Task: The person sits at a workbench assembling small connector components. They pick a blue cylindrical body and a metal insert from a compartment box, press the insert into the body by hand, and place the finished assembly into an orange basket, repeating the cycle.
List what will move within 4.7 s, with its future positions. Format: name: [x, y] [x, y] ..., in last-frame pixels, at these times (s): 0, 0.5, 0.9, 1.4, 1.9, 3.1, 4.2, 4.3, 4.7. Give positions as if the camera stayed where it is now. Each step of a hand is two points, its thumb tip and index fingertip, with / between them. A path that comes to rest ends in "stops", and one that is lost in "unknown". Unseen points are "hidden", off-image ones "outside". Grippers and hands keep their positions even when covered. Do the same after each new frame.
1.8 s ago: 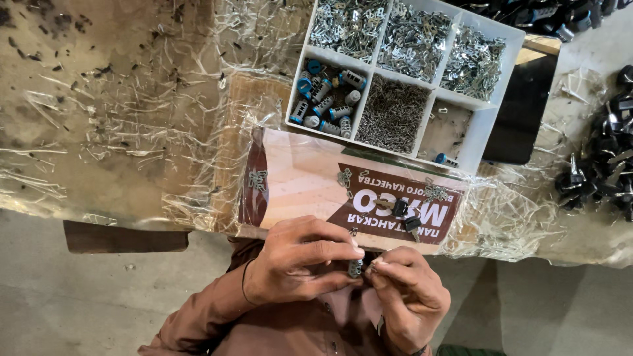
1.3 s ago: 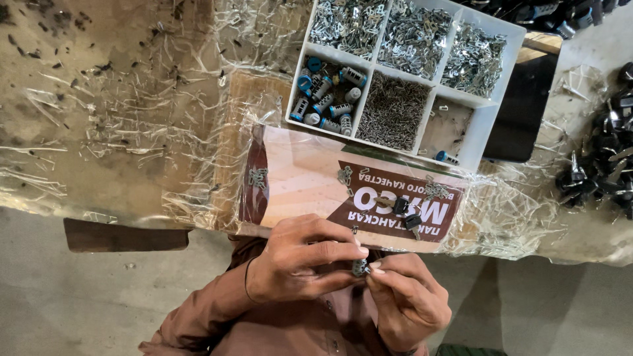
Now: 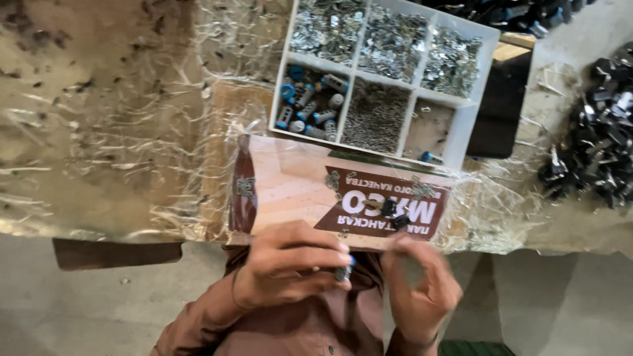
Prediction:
grey lock cylinder with blue cap: [344, 269] [350, 263] [355, 263] [373, 275] [371, 288] [369, 270] [373, 283] stops
left hand: [344, 285]/[345, 259] [350, 279]/[352, 253] [353, 279]/[358, 252] [371, 291]/[377, 266] [364, 299]/[375, 274] [362, 285]/[371, 256] [368, 292]/[380, 267] stops
right hand: [391, 251]/[405, 241] [416, 226]/[423, 206] [405, 252]/[434, 225] [420, 276]/[429, 277] [377, 280]/[392, 281] [404, 252]/[415, 239] [390, 276]/[389, 280] [389, 275]/[388, 281] [385, 282]/[391, 259]

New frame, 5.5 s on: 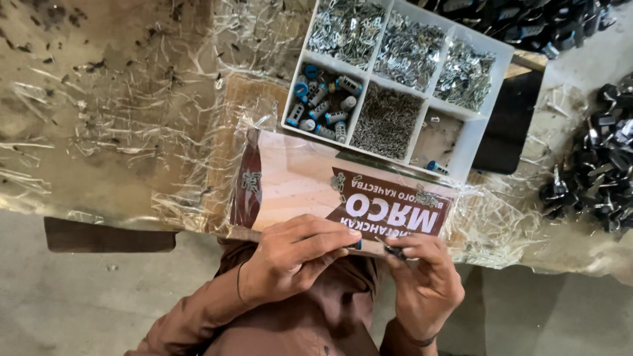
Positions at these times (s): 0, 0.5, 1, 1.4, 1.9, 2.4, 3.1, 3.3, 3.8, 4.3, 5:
grey lock cylinder with blue cap: [354, 245] [357, 256] [339, 250] [323, 227] [325, 247] [335, 250] hidden hidden hidden hidden hidden
pair of black-headed keys: [395, 250] [390, 260] [362, 251] [397, 255] [365, 251] [358, 250] hidden hidden hidden hidden hidden
left hand: [342, 249]/[352, 234] [345, 259]/[356, 245] [324, 250]/[334, 239] [309, 237]/[317, 224] [318, 251]/[321, 236] [332, 262]/[320, 239] [313, 252]/[291, 235] [309, 236]/[307, 225] [352, 219]/[356, 203] [343, 204]/[358, 197] [338, 175]/[345, 170]
right hand: [386, 249]/[403, 244] [396, 261]/[402, 253] [363, 251]/[371, 244] [412, 256]/[416, 248] [367, 253]/[377, 244] [352, 253]/[362, 243] [554, 199]/[583, 162] [396, 247]/[402, 240] [346, 269]/[356, 267] [356, 266]/[367, 265] [383, 246]/[395, 244]

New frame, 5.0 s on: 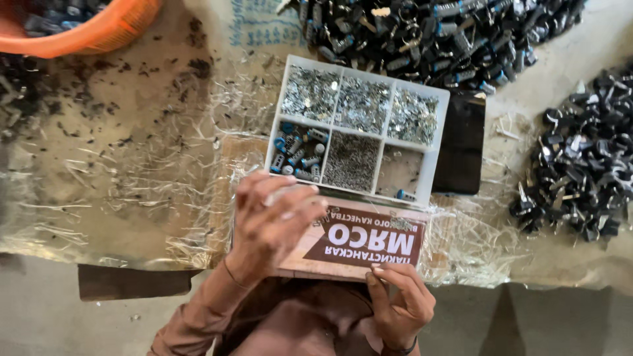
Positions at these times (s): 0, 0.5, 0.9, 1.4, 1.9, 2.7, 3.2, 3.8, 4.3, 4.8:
grey lock cylinder with blue cap: hidden hidden [370, 207] [340, 159] [348, 166] [353, 176] [348, 165] [349, 168] [350, 171] [347, 163]
left hand: [318, 210]/[323, 205] [313, 131]/[317, 128] [359, 221]/[372, 185] [337, 171]/[336, 131] [341, 177]/[342, 142] [344, 182]/[349, 155] [340, 174]/[341, 142] [343, 172]/[345, 145] [343, 180]/[343, 150] [344, 172]/[338, 141]
right hand: [371, 272]/[380, 269] [356, 242]/[368, 237] [373, 209]/[377, 198] [346, 159]/[356, 148] [364, 169]/[364, 163] [370, 165]/[376, 157] [364, 160]/[365, 158] [356, 168]/[361, 161] [377, 171]/[373, 170] [367, 152]/[373, 143]

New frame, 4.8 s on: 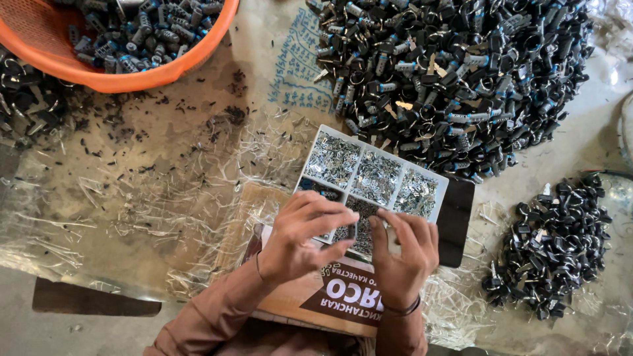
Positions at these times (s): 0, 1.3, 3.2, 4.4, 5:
grey lock cylinder with blue cap: [352, 229] [365, 226] [365, 226] hidden hidden
left hand: [352, 241]/[353, 216] [312, 311]/[328, 286] unknown
right hand: [371, 222]/[378, 215] [315, 318]/[295, 314] [312, 303]/[311, 296] [381, 243]/[385, 224] [356, 221]/[364, 214]

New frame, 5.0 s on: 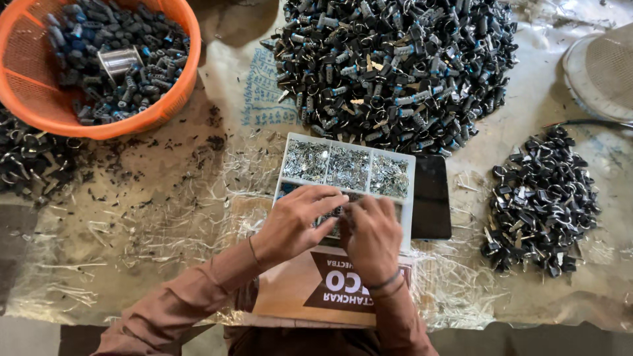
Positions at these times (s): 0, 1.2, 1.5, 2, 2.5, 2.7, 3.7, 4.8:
right hand: [344, 214]/[349, 206] [349, 214]/[349, 212] [350, 218]/[349, 212] [349, 203]/[357, 196] [355, 207]/[360, 204] [354, 215]/[351, 211] [356, 216]/[355, 216] [355, 216]/[363, 209]

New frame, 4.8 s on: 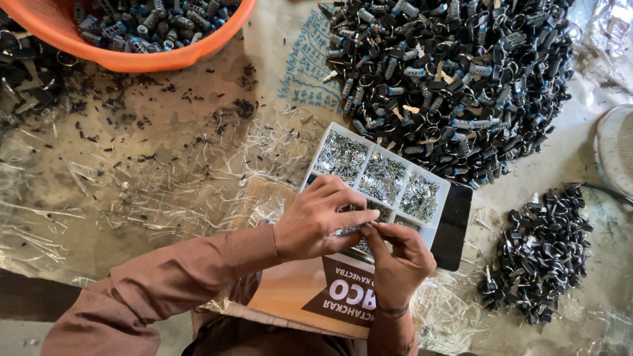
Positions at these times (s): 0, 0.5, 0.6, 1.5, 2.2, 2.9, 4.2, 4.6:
grey lock cylinder with blue cap: [366, 225] [369, 222] [369, 222] [368, 221] [370, 223] [371, 222] [372, 222] [375, 207]
left hand: [362, 237]/[375, 214] [362, 237]/[377, 211] [362, 237]/[376, 209] [362, 233]/[373, 208] [365, 238]/[374, 210] [362, 236]/[375, 211] [365, 235]/[374, 210] [369, 232]/[378, 199]
right hand: [373, 229]/[383, 224] [378, 216]/[388, 210] [372, 217]/[383, 214] [377, 224]/[378, 221] [389, 219]/[395, 216] [384, 220]/[386, 219] [378, 225]/[385, 210] [383, 218]/[389, 202]

